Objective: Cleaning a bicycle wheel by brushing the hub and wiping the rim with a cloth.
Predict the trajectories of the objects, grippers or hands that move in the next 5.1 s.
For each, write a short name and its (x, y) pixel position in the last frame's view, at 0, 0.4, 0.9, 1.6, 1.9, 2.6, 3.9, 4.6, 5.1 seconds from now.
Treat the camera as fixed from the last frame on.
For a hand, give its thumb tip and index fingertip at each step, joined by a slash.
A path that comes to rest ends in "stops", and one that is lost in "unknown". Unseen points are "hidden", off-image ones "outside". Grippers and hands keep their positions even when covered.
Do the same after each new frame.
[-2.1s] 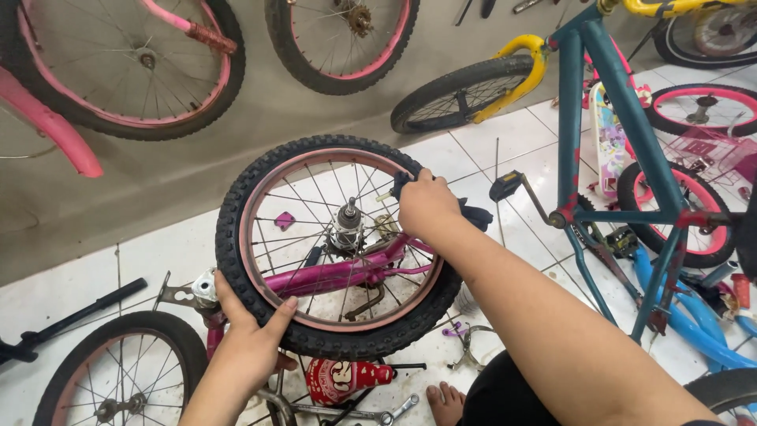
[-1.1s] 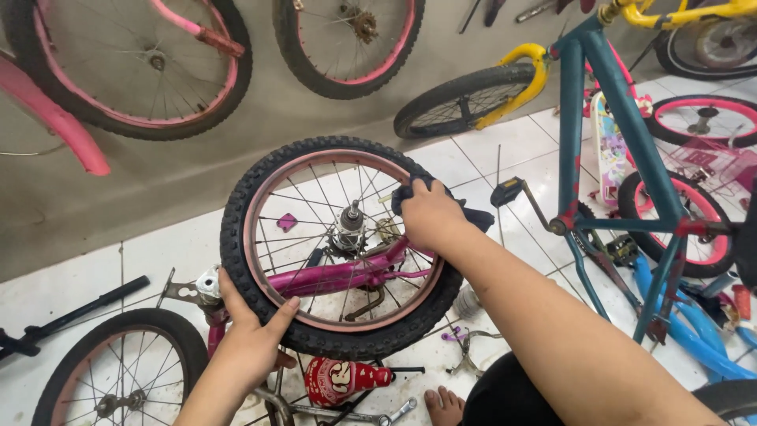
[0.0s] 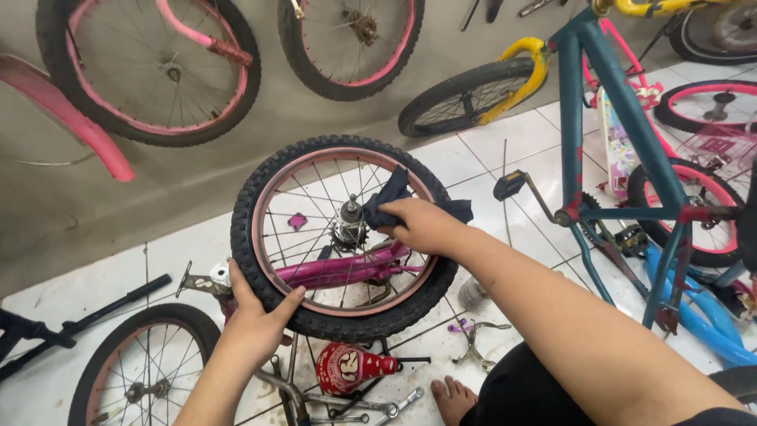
pink-rimmed bicycle wheel with knobby tire and sprocket: (345, 234) (351, 230) (352, 229) (357, 223) (358, 223) (359, 225) (357, 232) stops
dark navy cloth: (400, 205) (402, 202) (399, 194) (404, 196) (403, 192) (364, 184) (348, 225) (325, 209) (305, 216)
left hand: (297, 291)/(224, 263) (304, 285)/(240, 260) (309, 281)/(238, 246) (281, 259)/(238, 242) (282, 257)/(239, 241) (283, 256)/(242, 241) (266, 258)/(240, 244) (267, 260)/(240, 247) (273, 263)/(244, 248)
right hand: (387, 232)/(383, 223) (387, 225)/(382, 207) (389, 222)/(384, 208) (387, 213)/(387, 209) (386, 213)/(386, 209) (352, 214)/(350, 176) (334, 266)/(313, 243) (329, 205)/(308, 178) (291, 209)/(281, 191)

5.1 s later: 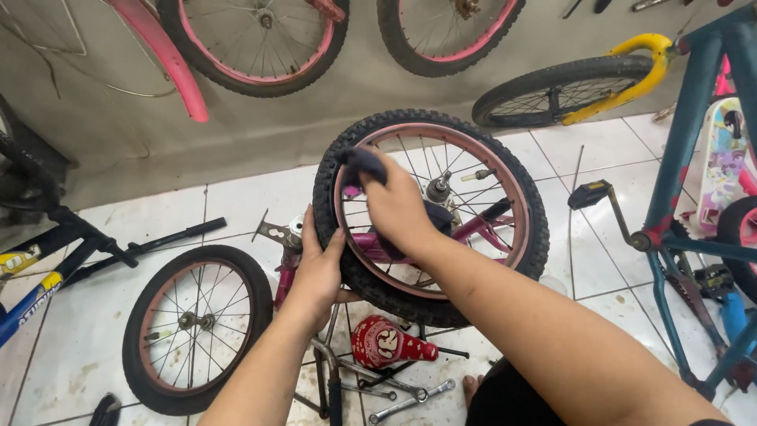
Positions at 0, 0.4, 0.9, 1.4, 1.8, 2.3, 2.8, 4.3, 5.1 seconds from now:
dark navy cloth: (376, 183) (379, 175) (346, 216) (335, 199) (336, 238) (417, 286) (431, 233) (560, 196) (400, 207)
left hand: (341, 226)/(310, 206) (343, 226)/(312, 207) (342, 231)/(320, 215) (334, 232)/(310, 211) (333, 236)/(321, 213) (328, 225)/(304, 205) (320, 219)/(304, 208) (324, 217)/(303, 201) (342, 214)/(330, 196)
right hand: (365, 174)/(356, 153) (337, 189)/(342, 155) (345, 240)/(334, 222) (348, 213)/(331, 176) (366, 242)/(331, 214) (454, 274)/(411, 281) (464, 247)/(429, 219) (571, 181)/(551, 147) (444, 165)/(402, 158)

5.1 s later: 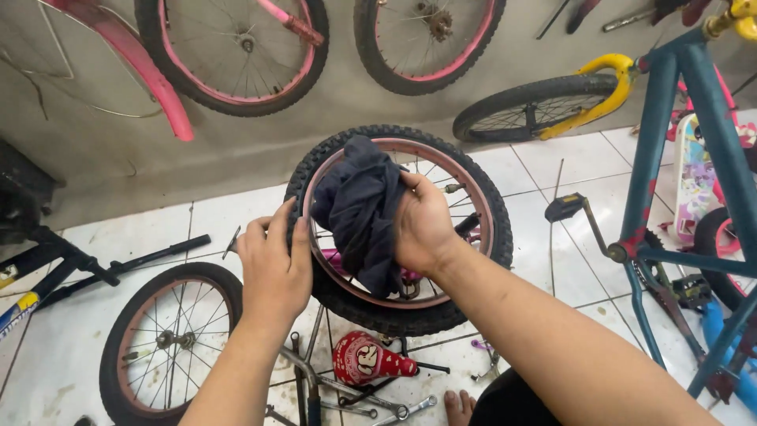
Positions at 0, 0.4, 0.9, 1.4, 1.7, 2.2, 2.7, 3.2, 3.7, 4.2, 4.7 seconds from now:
pink-rimmed bicycle wheel with knobby tire and sprocket: (400, 225) (396, 225) (396, 225) (393, 227) (395, 226) (396, 227) (383, 230) stops
dark navy cloth: (362, 211) (335, 233) (296, 226) (309, 219) (297, 212) (353, 217) (351, 226) (348, 233) (341, 242) (337, 224) (337, 234)
left hand: (302, 217)/(295, 200) (297, 220)/(296, 207) (257, 207)/(221, 194) (336, 251)/(317, 197) (323, 242)/(318, 209) (367, 241)/(368, 202) (354, 232)/(359, 215) (335, 227)/(351, 205) (324, 227)/(347, 214) (320, 227)/(333, 179) (324, 224)/(332, 202)
right hand: (402, 171)/(363, 165) (329, 212)/(333, 189) (332, 220)/(346, 172) (382, 219)/(391, 184) (385, 214)/(389, 191) (385, 218)/(391, 180) (384, 227)/(401, 185) (384, 226)/(402, 184) (385, 224)/(400, 182) (386, 222)/(402, 181) (403, 221)/(413, 183)

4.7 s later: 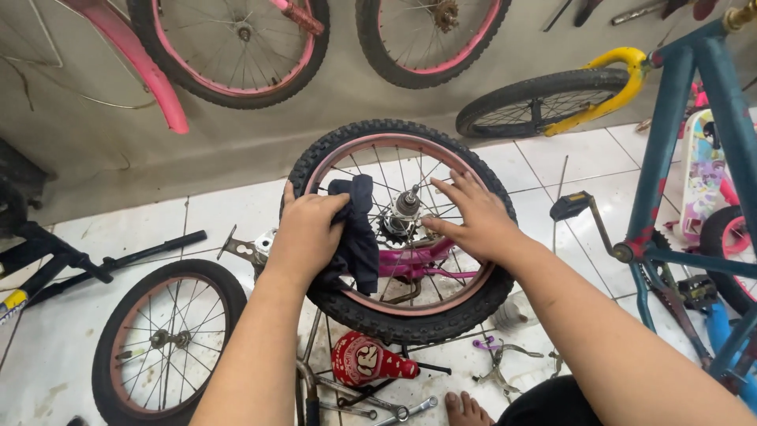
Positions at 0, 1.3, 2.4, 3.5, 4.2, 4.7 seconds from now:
pink-rimmed bicycle wheel with knobby tire and sprocket: (400, 227) (398, 229) (400, 227) (403, 226) (404, 226) (419, 235)
dark navy cloth: (352, 232) (414, 231) (364, 223) (381, 195) (345, 187) (376, 216)
left hand: (339, 222)/(348, 199) (414, 221)/(404, 195) (345, 214)/(332, 176) (378, 231)/(371, 208) (329, 187)/(328, 176) (346, 211)/(341, 177)
right hand: (424, 220)/(432, 180) (474, 204)/(499, 180) (471, 203)/(497, 179) (470, 202)/(498, 179) (470, 201)/(499, 178) (416, 200)/(410, 173)

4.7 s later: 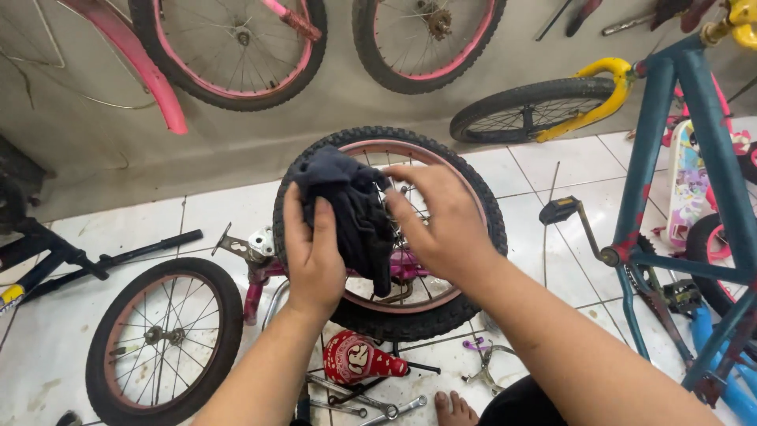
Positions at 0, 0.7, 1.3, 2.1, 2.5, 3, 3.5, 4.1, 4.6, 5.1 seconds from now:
dark navy cloth: (350, 211) (394, 150) (351, 203) (333, 208) (330, 211) (347, 196) (378, 173) (371, 176) (380, 169) (386, 167)
left hand: (320, 205)/(317, 173) (311, 253)/(263, 228) (308, 260)/(280, 238) (304, 259)/(282, 244) (307, 258)/(282, 245) (304, 259)/(279, 246) (301, 261)/(278, 248) (302, 262)/(276, 248) (297, 266)/(275, 251) (294, 265)/(274, 252)
right hand: (389, 195)/(384, 170) (371, 158)/(388, 140) (307, 240)/(290, 214) (313, 236)/(301, 216) (313, 208)/(303, 202) (324, 181)/(312, 177) (354, 147)/(349, 145) (341, 154)/(338, 152) (352, 143)/(355, 141) (357, 138)/(366, 142)

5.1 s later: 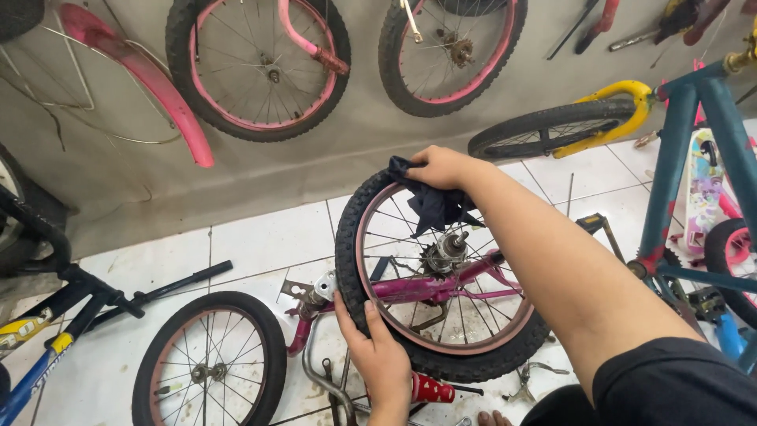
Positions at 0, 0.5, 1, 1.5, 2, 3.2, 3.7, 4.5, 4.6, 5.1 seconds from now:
dark navy cloth: (434, 199) (471, 196) (470, 199) (493, 216) (513, 234) (516, 249) (541, 259) (450, 254) (452, 248) (438, 261)
left hand: (367, 309)/(338, 294) (364, 310)/(335, 296) (360, 310)/(331, 297) (354, 310)/(322, 297) (353, 314)/(320, 298) (361, 302)/(321, 295) (373, 298)/(327, 287) stops
right hand: (406, 174)/(410, 174) (461, 174)/(464, 170) (474, 181)/(476, 179) (500, 199)/(500, 202) (517, 213)/(512, 213) (515, 230)/(507, 222) (538, 228)/(533, 222) (452, 257)/(430, 219) (451, 257)/(438, 222) (441, 248)/(432, 249)

